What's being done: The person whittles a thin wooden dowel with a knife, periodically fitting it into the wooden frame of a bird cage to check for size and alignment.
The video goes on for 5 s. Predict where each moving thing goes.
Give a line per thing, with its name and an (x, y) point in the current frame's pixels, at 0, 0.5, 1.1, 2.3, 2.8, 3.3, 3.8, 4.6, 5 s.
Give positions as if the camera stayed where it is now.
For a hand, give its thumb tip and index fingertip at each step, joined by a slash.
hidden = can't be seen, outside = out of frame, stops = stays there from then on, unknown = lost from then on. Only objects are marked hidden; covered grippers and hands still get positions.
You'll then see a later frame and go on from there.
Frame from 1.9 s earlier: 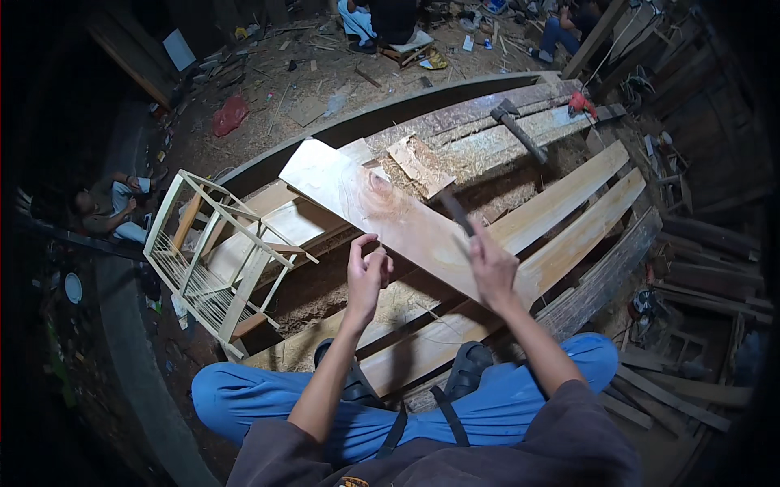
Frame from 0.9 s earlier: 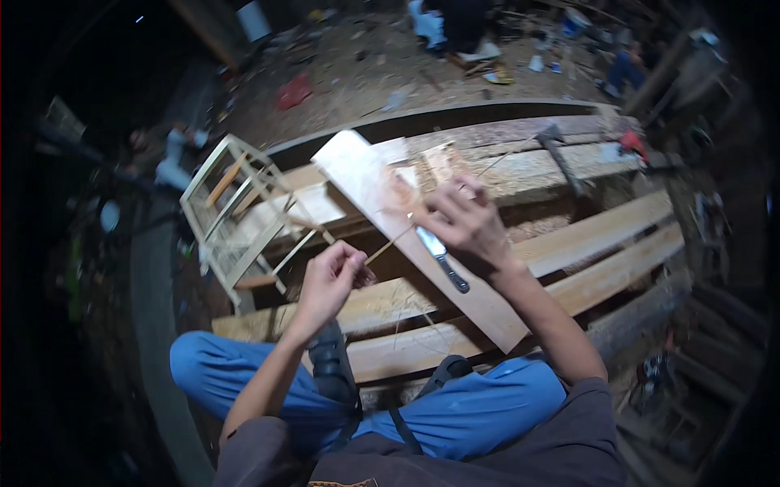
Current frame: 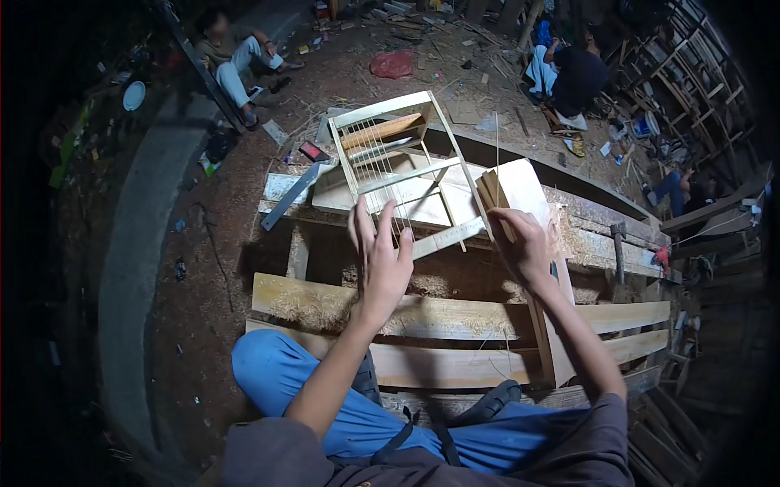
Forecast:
wooden bird cage frame: (408, 177) (407, 174) (461, 284) (450, 312) (470, 199) (484, 216) (455, 220) (490, 189) (496, 194)
thin wooden dowel: (497, 195) (466, 197) (530, 230) (518, 263) (589, 222) (558, 284) (579, 232) (595, 234) (599, 253)
left hand: (405, 237)/(389, 204) (415, 228)/(384, 193) (417, 239)/(413, 206) (414, 284)/(380, 246) (423, 291)/(405, 243) (448, 307)/(429, 279) (407, 259)/(392, 228) (410, 301)/(390, 260) (410, 306)/(395, 303)
right hand: (493, 226)/(491, 215) (467, 220)/(464, 204) (541, 245)/(531, 239) (536, 279)/(523, 271) (576, 250)/(584, 216) (566, 248)/(559, 226) (561, 286)/(573, 250) (591, 265)/(589, 234) (585, 285)/(588, 252)

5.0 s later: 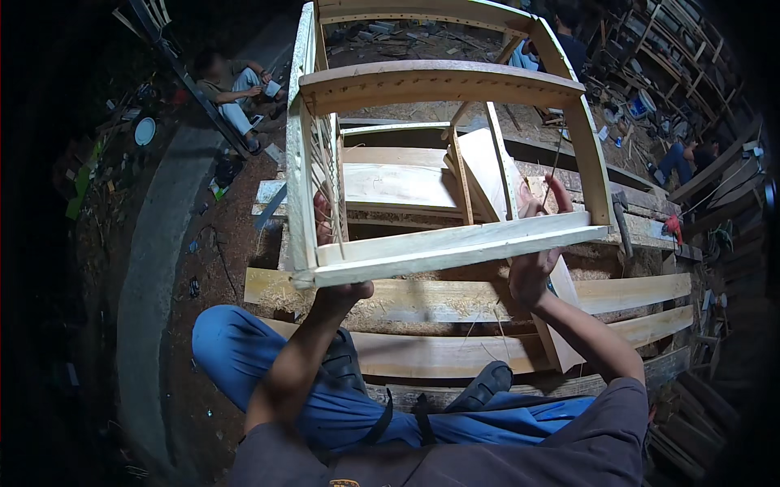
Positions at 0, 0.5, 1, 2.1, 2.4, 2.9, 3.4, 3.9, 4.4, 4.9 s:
wooden bird cage frame: (436, 146) (442, 140) (423, 161) (435, 235) (434, 238) (441, 242) (441, 239) (444, 231) (450, 228) (448, 225)
thin wooden dowel: (552, 177) (546, 177) hidden (508, 202) (516, 187) (511, 205) (521, 235) (533, 277) (532, 243) (514, 257)
left hand: (360, 261)/(328, 243) (374, 256)/(326, 217) (366, 229)/(333, 186) (379, 230)/(378, 228) (388, 230)/(381, 228) (410, 224)/(380, 193) (414, 249)/(398, 218) (419, 253)/(406, 225) (425, 268)/(422, 237) (428, 273)/(418, 236)
right hand: (540, 211)/(543, 182) (539, 213)/(532, 184) (516, 195)/(507, 175) (511, 220)/(502, 216) (508, 213)/(499, 211) (504, 237)/(494, 232) (514, 264)/(510, 234) (510, 271)/(501, 255) (497, 258)/(487, 261) (485, 267)/(476, 272)

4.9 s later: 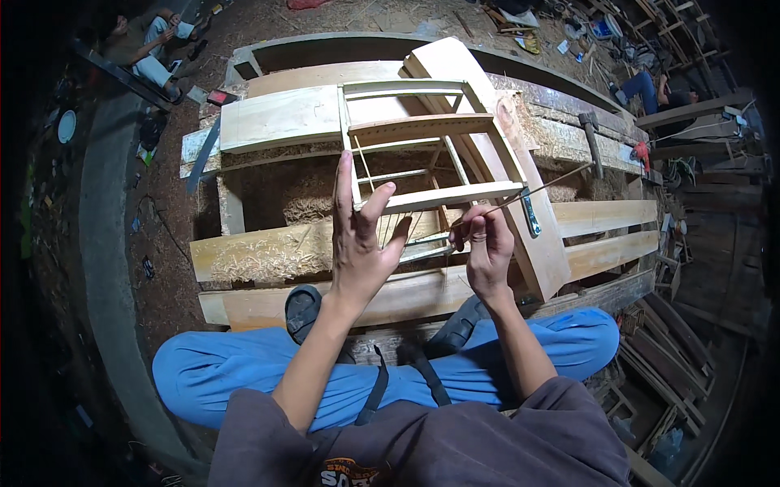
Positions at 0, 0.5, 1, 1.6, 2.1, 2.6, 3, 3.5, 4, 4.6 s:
wooden bird cage frame: (427, 164) (426, 164) (427, 165) (427, 166) (427, 165) (425, 164) (427, 163) (420, 160) (415, 141) (385, 97)
thin wooden dowel: (509, 202) (508, 199) (497, 199) (477, 186) (470, 168) (464, 175) (497, 159) (556, 142) (559, 142) (573, 164)
left hand: (403, 223)/(392, 187) (403, 221)/(391, 186) (402, 222)/(393, 187) (390, 212)/(396, 185) (387, 211)/(392, 185) (390, 211)/(391, 188) (394, 211)/(388, 191) (378, 204)/(335, 160) (339, 193)/(321, 141) (267, 224)/(246, 138)
right hand: (475, 215)/(463, 218) (472, 214)/(460, 219) (459, 214)/(454, 219) (437, 214)/(442, 210) (429, 233)/(426, 226) (423, 232)/(423, 228) (447, 221)/(440, 222) (511, 194)/(503, 195) (540, 179)/(518, 177) (546, 188)/(524, 187)

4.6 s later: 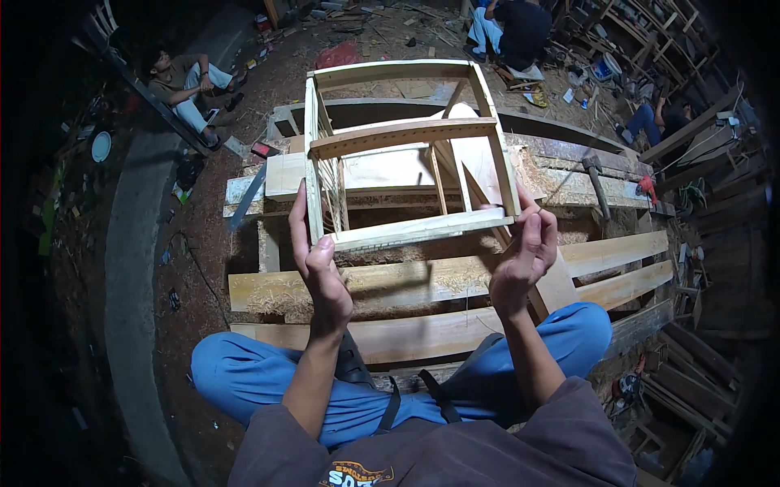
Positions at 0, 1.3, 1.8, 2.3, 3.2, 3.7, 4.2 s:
wooden bird cage frame: (408, 158) (375, 118) stops
knife with dark handle: (533, 243) (533, 243) (533, 243) (533, 243) (534, 232) (536, 229) (541, 213)
thin wooden dowel: (551, 195) (476, 114) (465, 134) (472, 152) (509, 245) (493, 241) (533, 213)
left hand: (325, 242)/(308, 182) (297, 160)/(286, 156) (320, 163)/(291, 158) (392, 190)/(378, 172) (499, 251)/(498, 247) (494, 242)/(493, 239) (534, 224)/(529, 213)
right hand: (531, 217)/(515, 219) (449, 165)/(441, 171) (458, 171)/(447, 179) (462, 189)/(450, 194) (533, 250)/(544, 232) (532, 254)/(542, 237) (548, 227)/(553, 216)

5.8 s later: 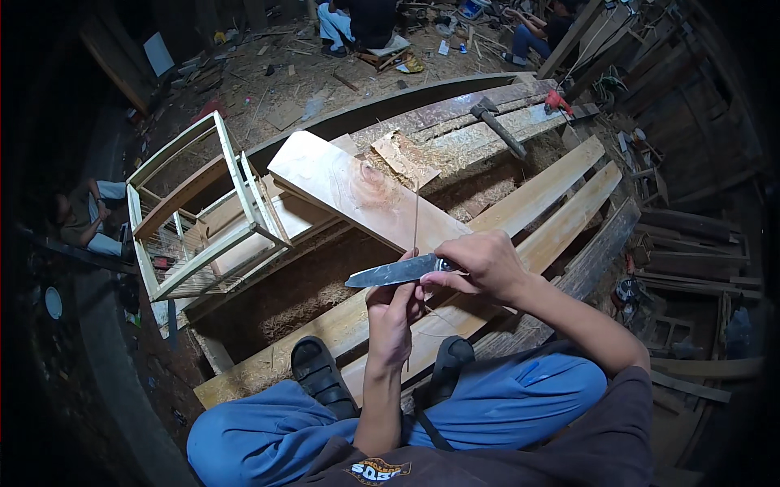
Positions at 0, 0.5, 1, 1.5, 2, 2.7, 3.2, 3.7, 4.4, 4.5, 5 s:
knife with dark handle: (414, 268) (448, 224) (437, 260) (439, 249) (428, 244) (441, 242) (433, 242) (427, 268) (440, 237) (422, 258) (429, 265)
thin wooden dowel: (414, 250) (421, 246) (433, 241) (424, 240) (409, 259) (420, 257) (411, 262) (429, 248) (414, 257) (415, 270) (422, 253)
right hand: (430, 280)/(445, 262) (465, 236)/(476, 230) (447, 269)/(466, 254) (457, 238)/(474, 224) (442, 252)/(465, 240) (459, 243)/(472, 230) (448, 250)/(470, 241) (440, 276)/(457, 254) (449, 247)/(472, 240) (440, 265)/(459, 255) (444, 270)/(463, 252)

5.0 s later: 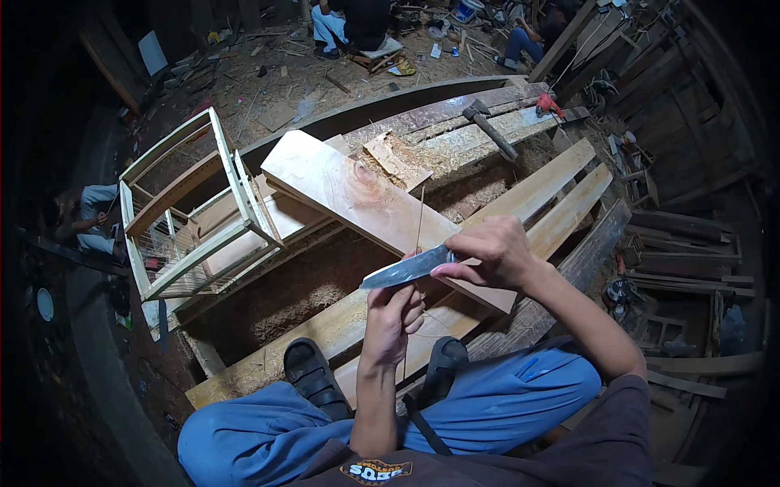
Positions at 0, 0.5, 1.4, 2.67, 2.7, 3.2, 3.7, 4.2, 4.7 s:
knife with dark handle: (423, 264) (433, 238) (477, 185) (481, 174) (482, 170) (411, 267) (514, 159) (409, 270) (466, 194)
thin wooden dowel: (416, 252) (411, 257) (407, 260) (428, 259) (426, 258) (422, 246) (424, 259) (419, 249) (431, 260)
left hand: (412, 280)/(412, 253) (408, 275)/(409, 250) (406, 271)/(408, 250) (419, 272)/(426, 255) (419, 272)/(425, 254) (418, 278)/(421, 265) (418, 273)/(422, 253) (416, 285)/(412, 252) (422, 281)/(428, 255)
right hand: (438, 269)/(457, 251) (447, 247)/(466, 237) (484, 201)/(498, 200) (475, 196)/(491, 199) (483, 189)/(498, 195) (427, 277)/(448, 261) (511, 177)/(522, 188) (424, 280)/(442, 264) (473, 210)/(490, 209)

